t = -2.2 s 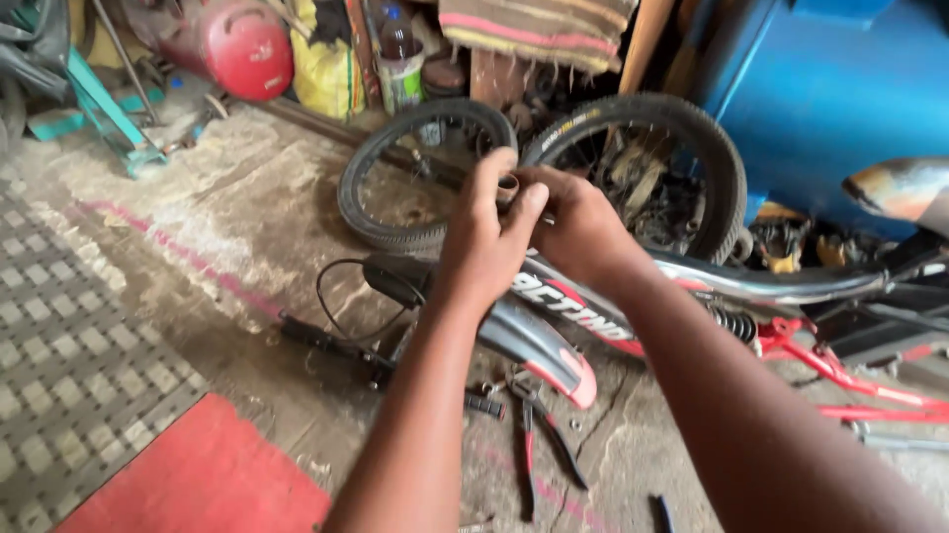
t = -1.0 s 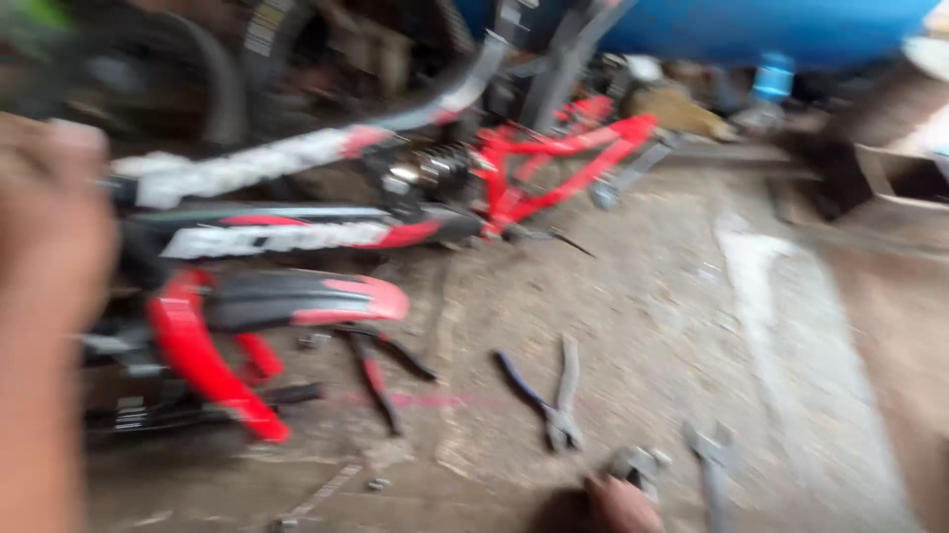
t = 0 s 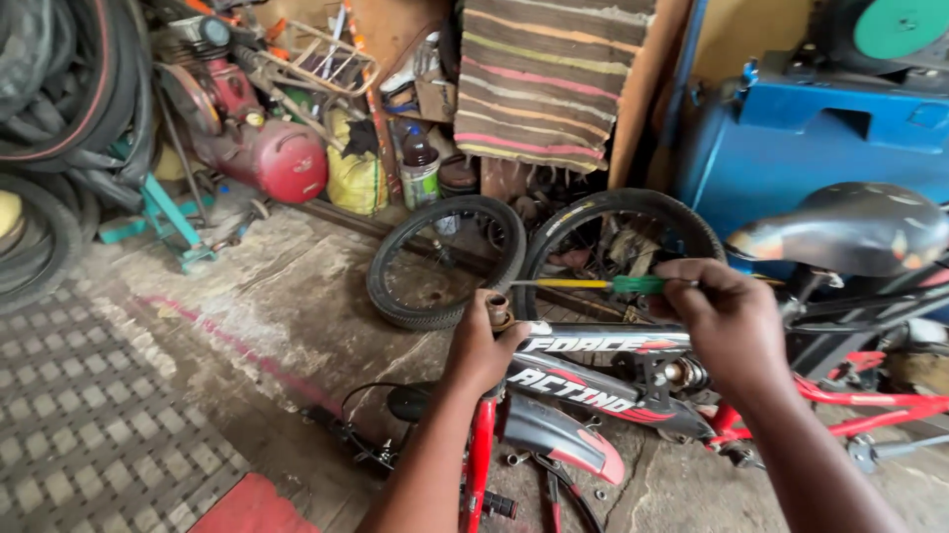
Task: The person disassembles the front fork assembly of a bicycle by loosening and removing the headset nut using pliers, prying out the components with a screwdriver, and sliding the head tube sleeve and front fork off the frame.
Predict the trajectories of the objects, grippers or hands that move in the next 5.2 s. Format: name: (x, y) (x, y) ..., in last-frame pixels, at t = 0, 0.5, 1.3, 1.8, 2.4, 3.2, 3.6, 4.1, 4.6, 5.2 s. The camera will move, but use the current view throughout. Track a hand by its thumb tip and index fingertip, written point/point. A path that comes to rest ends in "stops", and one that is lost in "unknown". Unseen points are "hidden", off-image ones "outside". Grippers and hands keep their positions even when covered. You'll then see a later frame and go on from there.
red front fork with mudguard: (486, 426) (489, 425) (491, 420) (492, 420) (484, 417) (495, 412) (491, 411) stops
green and yellow screwdriver: (611, 284) (613, 300) (614, 312) (609, 342) (564, 299) (587, 273) (598, 271) (587, 280) (570, 281) (580, 277)
left hand: (527, 328)/(501, 303) (528, 326)/(504, 305) (527, 327)/(504, 308) (516, 329)/(503, 312) (492, 341)/(508, 313) (506, 344)/(505, 302) (509, 338)/(503, 301) (506, 337)/(499, 308) (503, 339)/(496, 310) (509, 330)/(492, 310)
right hand: (673, 284)/(659, 275) (679, 291)/(656, 282) (626, 310)/(620, 294) (621, 345)/(613, 332) (567, 319)/(577, 311) (585, 278)/(582, 267) (604, 271)/(586, 264) (592, 280)/(583, 283) (579, 273)/(575, 283) (583, 273)/(574, 272)

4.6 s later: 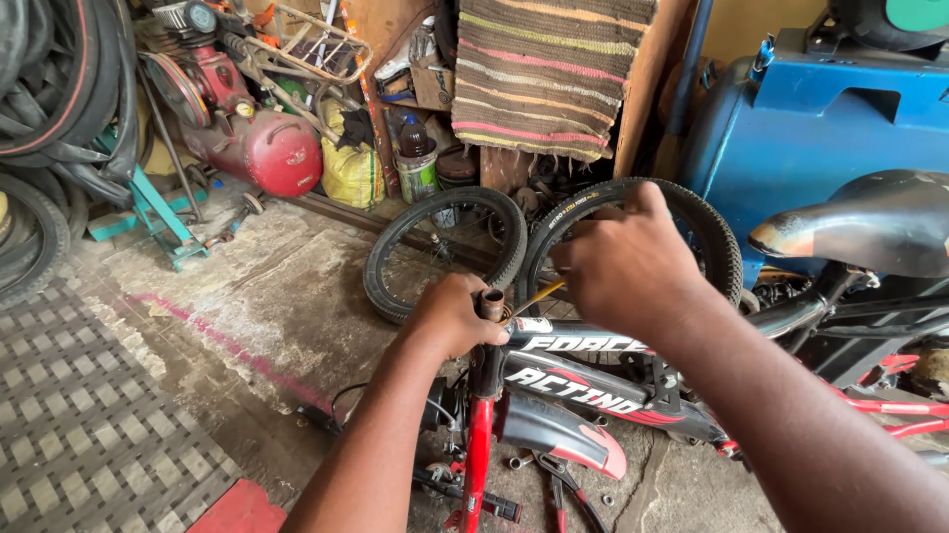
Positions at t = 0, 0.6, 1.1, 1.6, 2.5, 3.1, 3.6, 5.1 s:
black and red bicycle frame: (660, 373) (660, 369) (658, 372) (656, 373) (663, 370) (668, 373) (669, 372) (702, 380)
red front fork with mudguard: (483, 420) (483, 416) (483, 421) (482, 420) (479, 414) (482, 413) (482, 412) (514, 415)
green and yellow screwdriver: (571, 280) (582, 274) (570, 272) (548, 265) (554, 310) (567, 314) (571, 313) (569, 160)
left hand: (499, 341)/(491, 310) (505, 332)/(487, 310) (506, 332)/(488, 315) (504, 332)/(490, 315) (500, 328)/(489, 293) (505, 326)/(505, 297) (485, 330)/(504, 307) (586, 346)/(545, 308)
right hand: (582, 272)/(576, 282) (586, 270)/(575, 269) (573, 262)/(562, 266) (551, 263)/(560, 271) (562, 305)/(564, 310) (551, 333)/(575, 319) (544, 344)/(578, 316) (551, 178)/(550, 193)

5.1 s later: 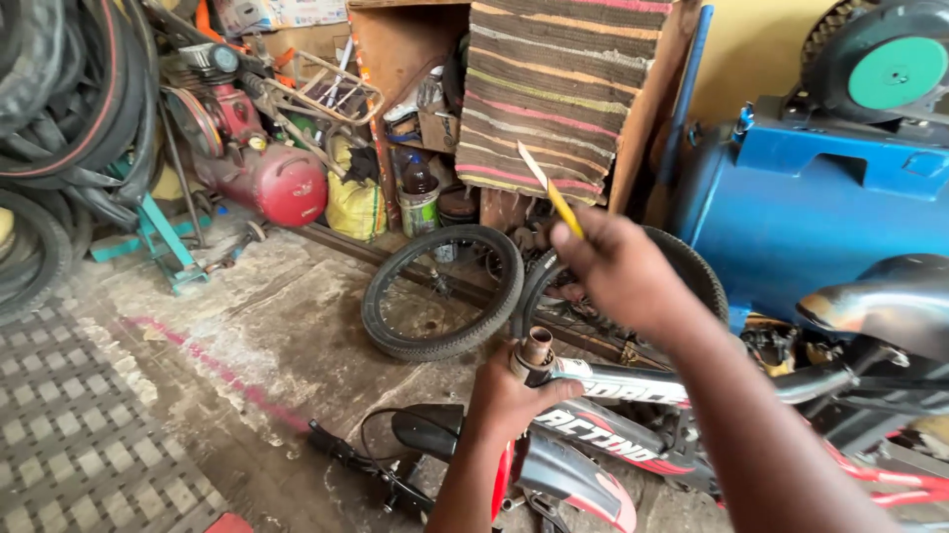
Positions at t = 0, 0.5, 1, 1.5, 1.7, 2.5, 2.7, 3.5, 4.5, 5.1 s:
black and red bicycle frame: (690, 426) (682, 426) (696, 426) (686, 427) (678, 428) (664, 430) (656, 429) (650, 437) stops
red front fork with mudguard: (509, 456) (507, 457) (508, 446) (512, 443) (522, 448) (478, 451) (470, 452) (462, 455) stops
green and yellow screwdriver: (568, 216) (505, 196) (575, 314) (618, 304) (624, 303) (573, 285) (569, 288) (568, 353) (570, 317) (573, 313)
left hand: (580, 389)/(540, 350) (580, 398)/(547, 356) (577, 385)/(552, 355) (576, 372)/(543, 352) (567, 358)/(531, 345) (552, 346)/(522, 359) (541, 347)/(513, 362) (532, 356)/(505, 362) stops
right hand: (551, 232)/(549, 244) (487, 242)/(498, 246) (554, 316)/(564, 325) (622, 313)/(616, 314) (605, 311)/(577, 308) (558, 321)/(555, 324) (551, 317)/(542, 322) (540, 356)/(529, 365) (557, 335)/(534, 343) (564, 331)/(530, 325)

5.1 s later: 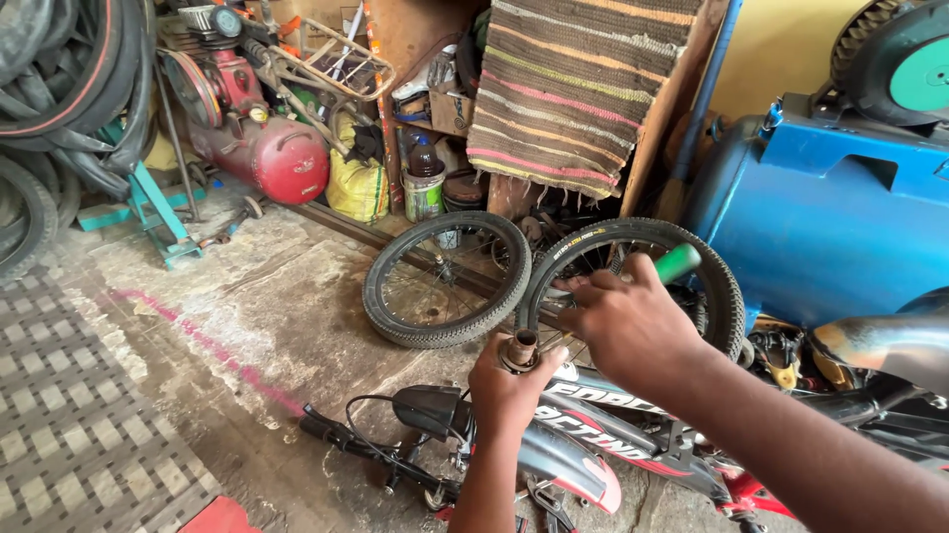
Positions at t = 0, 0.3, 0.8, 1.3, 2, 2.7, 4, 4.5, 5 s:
green and yellow screwdriver: (608, 306) (606, 321) (615, 311) (598, 297) (617, 345) (623, 334) (616, 362) (612, 360) (608, 313)
right hand: (599, 325)/(559, 317) (588, 340)/(576, 349) (606, 326)/(577, 321) (586, 317)/(557, 310) (588, 357)/(572, 350) (594, 347)/(591, 352) (575, 358)/(570, 364) (584, 369)/(583, 373) (603, 326)/(571, 323)

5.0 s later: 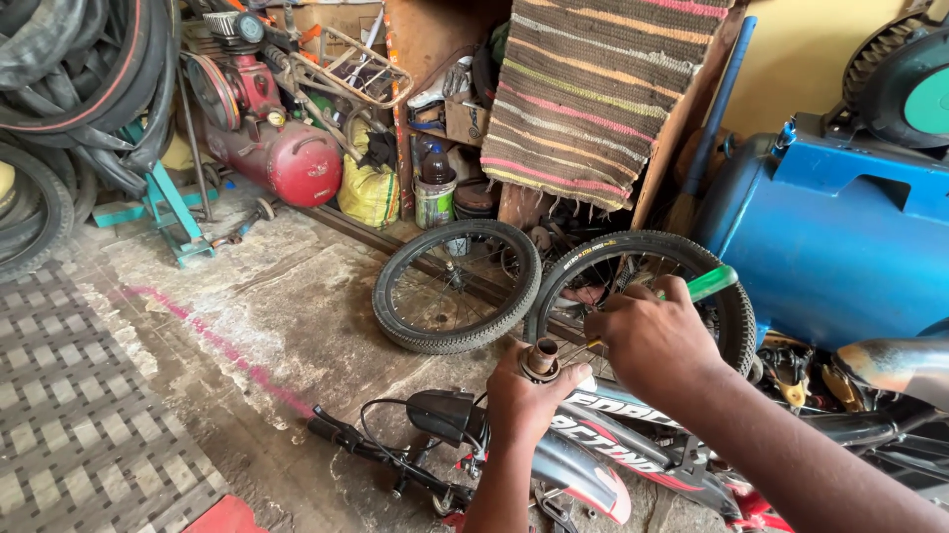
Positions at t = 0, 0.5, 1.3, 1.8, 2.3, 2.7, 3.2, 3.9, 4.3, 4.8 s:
black and red bicycle frame: (691, 452) (690, 451) (695, 451) (721, 466) (765, 471) (822, 461) (807, 461) (759, 431) (745, 420) (737, 417)
red front fork with mudguard: (489, 452) (489, 453) (490, 450) (510, 458) (545, 483) (545, 483) (576, 485) (556, 474) (534, 463) (508, 458)
green and yellow screwdriver: (630, 323) (629, 337) (626, 352) (667, 397) (663, 366) (721, 462) outside hidden hidden hidden
left hand: (584, 368)/(547, 365) (585, 368)/(549, 365) (584, 371)/(550, 367) (526, 364)/(533, 363) (614, 363)/(583, 357) (643, 343)/(601, 332) (550, 387)/(536, 374) (567, 415)/(559, 393) (579, 410)/(561, 403) (562, 405)/(550, 403)
right hand: (622, 335)/(589, 332) (611, 350)/(581, 347) (604, 362)/(580, 358) (610, 367)/(618, 357) (640, 371)/(652, 361) (687, 413)/(686, 409) (614, 415)/(648, 312) (594, 412)/(645, 305) (598, 393)/(660, 293) (598, 397)/(665, 290)

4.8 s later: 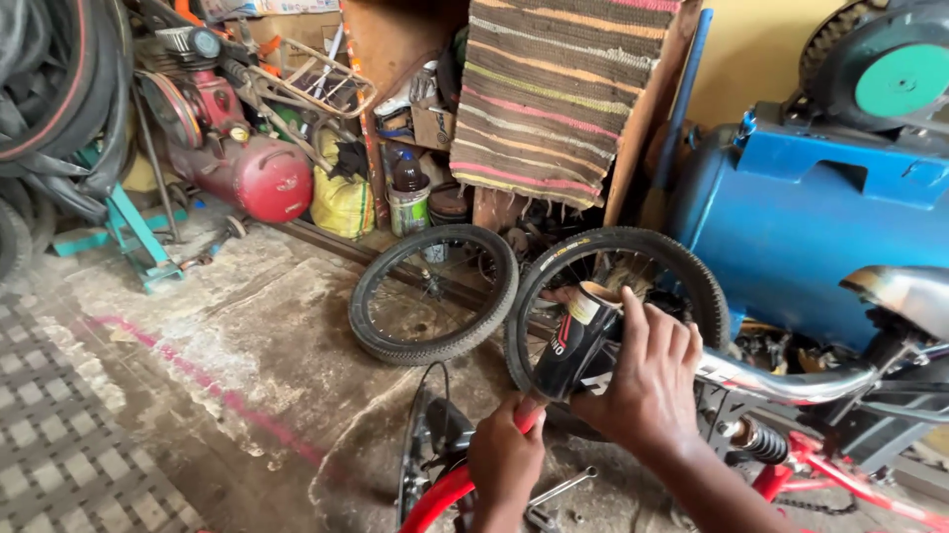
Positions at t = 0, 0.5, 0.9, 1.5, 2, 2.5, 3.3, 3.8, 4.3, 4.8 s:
black and red bicycle frame: (712, 415) (724, 417) (685, 393) (653, 380) (613, 366) (673, 419) stops
red front fork with mudguard: (474, 474) (472, 487) (399, 455) (364, 469) (358, 466) outside (486, 529) (445, 499) (473, 428) (508, 432)
metal headset bearing ring: hidden hidden hidden hidden hidden hidden (430, 403) (255, 324) (308, 388) hidden
left hand: (539, 410)/(528, 408) (537, 411)/(525, 407) (418, 377)/(417, 379) (389, 369)/(386, 375) (392, 379)/(391, 386) (362, 327)/(354, 316) (424, 385)/(418, 368) (262, 316)/(259, 299) (335, 384)/(316, 376) (453, 361)/(440, 357)
right hand: (574, 399)/(634, 282) (559, 391)/(627, 265) (543, 362)/(591, 247) (513, 350)/(552, 245) (498, 333)/(529, 243) (484, 393)/(484, 320) (527, 426)/(535, 391) (512, 426)/(516, 382) (541, 402)/(551, 380) (537, 405)/(549, 377)

